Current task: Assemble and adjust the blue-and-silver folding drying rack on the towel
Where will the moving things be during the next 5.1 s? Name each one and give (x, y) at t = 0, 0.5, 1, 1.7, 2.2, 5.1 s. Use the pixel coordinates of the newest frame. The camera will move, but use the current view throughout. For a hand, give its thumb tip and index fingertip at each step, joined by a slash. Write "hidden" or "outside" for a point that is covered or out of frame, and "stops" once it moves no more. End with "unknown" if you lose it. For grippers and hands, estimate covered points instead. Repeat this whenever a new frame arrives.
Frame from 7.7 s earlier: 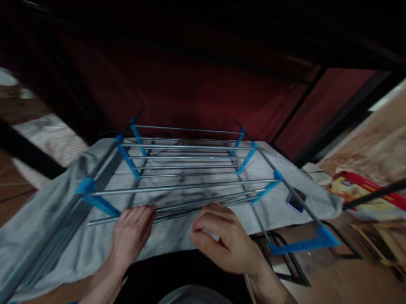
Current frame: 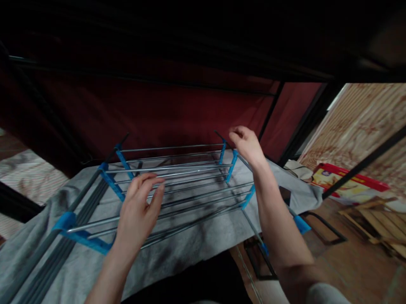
blue-and-silver drying rack: (174, 190) (184, 187) (185, 181) (186, 179) (187, 177) (184, 190)
left hand: (163, 187)/(165, 181) (196, 169)/(197, 167) (198, 168)/(200, 168) (198, 165)/(201, 163) (201, 164)/(206, 161) (192, 166)/(191, 166)

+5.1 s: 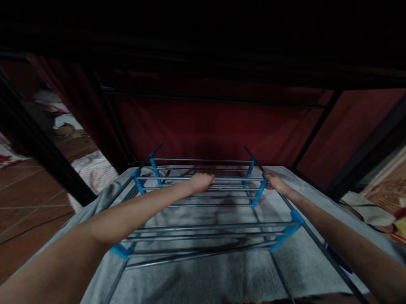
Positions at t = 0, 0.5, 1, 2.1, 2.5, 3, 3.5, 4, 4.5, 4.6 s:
blue-and-silver drying rack: (203, 207) (206, 209) (201, 213) (192, 219) stops
left hand: (215, 182)/(214, 182) (214, 183)/(214, 182) (134, 172)/(136, 169) (118, 209)/(123, 221) stops
right hand: (264, 174)/(261, 179) (263, 175)/(263, 178) (217, 187)/(212, 185) (150, 235)/(155, 236) (151, 235)/(154, 237) (145, 238)/(154, 236) (144, 236)/(154, 234) (144, 234)/(154, 235) (144, 235)/(154, 231) (144, 235)/(153, 232)

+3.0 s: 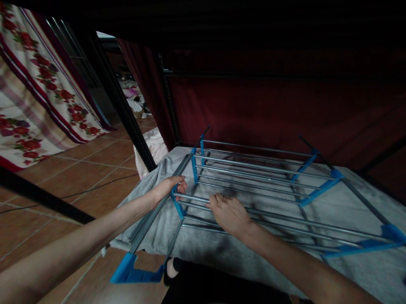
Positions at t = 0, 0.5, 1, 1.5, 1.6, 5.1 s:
blue-and-silver drying rack: (247, 201) (247, 201) (247, 201) (246, 201) (247, 201) (256, 193)
right hand: (208, 205)/(212, 205) (208, 204)/(212, 204) (208, 202)/(212, 205) (208, 203)/(212, 202) (207, 203)/(211, 202) (218, 204)/(221, 194)

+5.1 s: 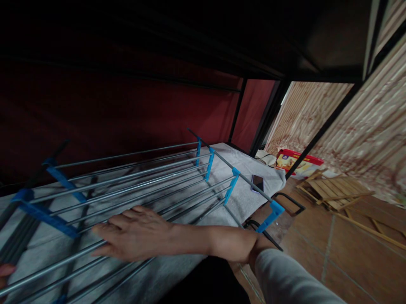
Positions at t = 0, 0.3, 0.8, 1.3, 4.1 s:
blue-and-silver drying rack: (152, 203) (154, 202) (155, 201) (162, 198) (156, 218)
right hand: (91, 257)/(100, 236) (183, 152)/(183, 155) (234, 163)/(227, 171) (230, 165)/(225, 172) (231, 169)/(227, 175)

